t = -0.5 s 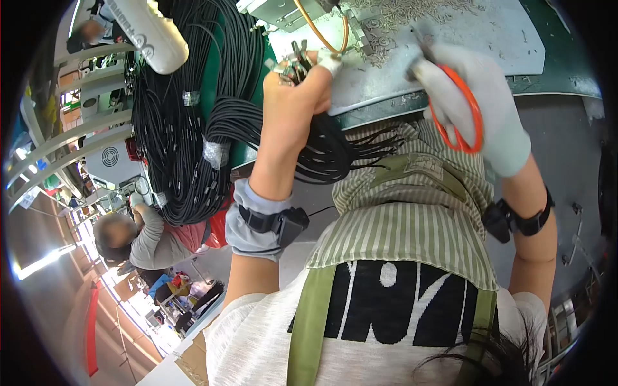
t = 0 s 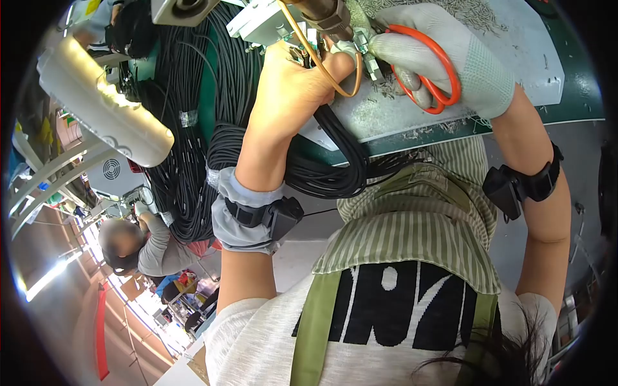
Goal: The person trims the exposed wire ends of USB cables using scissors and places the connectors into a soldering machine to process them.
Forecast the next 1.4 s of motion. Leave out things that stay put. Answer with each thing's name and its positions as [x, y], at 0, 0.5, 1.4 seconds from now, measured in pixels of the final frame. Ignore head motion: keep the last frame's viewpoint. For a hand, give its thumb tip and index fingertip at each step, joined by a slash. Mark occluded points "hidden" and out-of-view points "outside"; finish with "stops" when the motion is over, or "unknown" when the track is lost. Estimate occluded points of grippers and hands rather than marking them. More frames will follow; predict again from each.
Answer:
orange-handled scissors: [413, 61] [416, 66] [430, 153]
bundle of black USB cables: [350, 154] [351, 161] [284, 172]
left hand: [350, 60]/[341, 66] [352, 67]/[349, 72] [397, 177]/[401, 162]
right hand: [390, 42]/[383, 55] [399, 43]/[394, 64] [419, 134]/[418, 116]

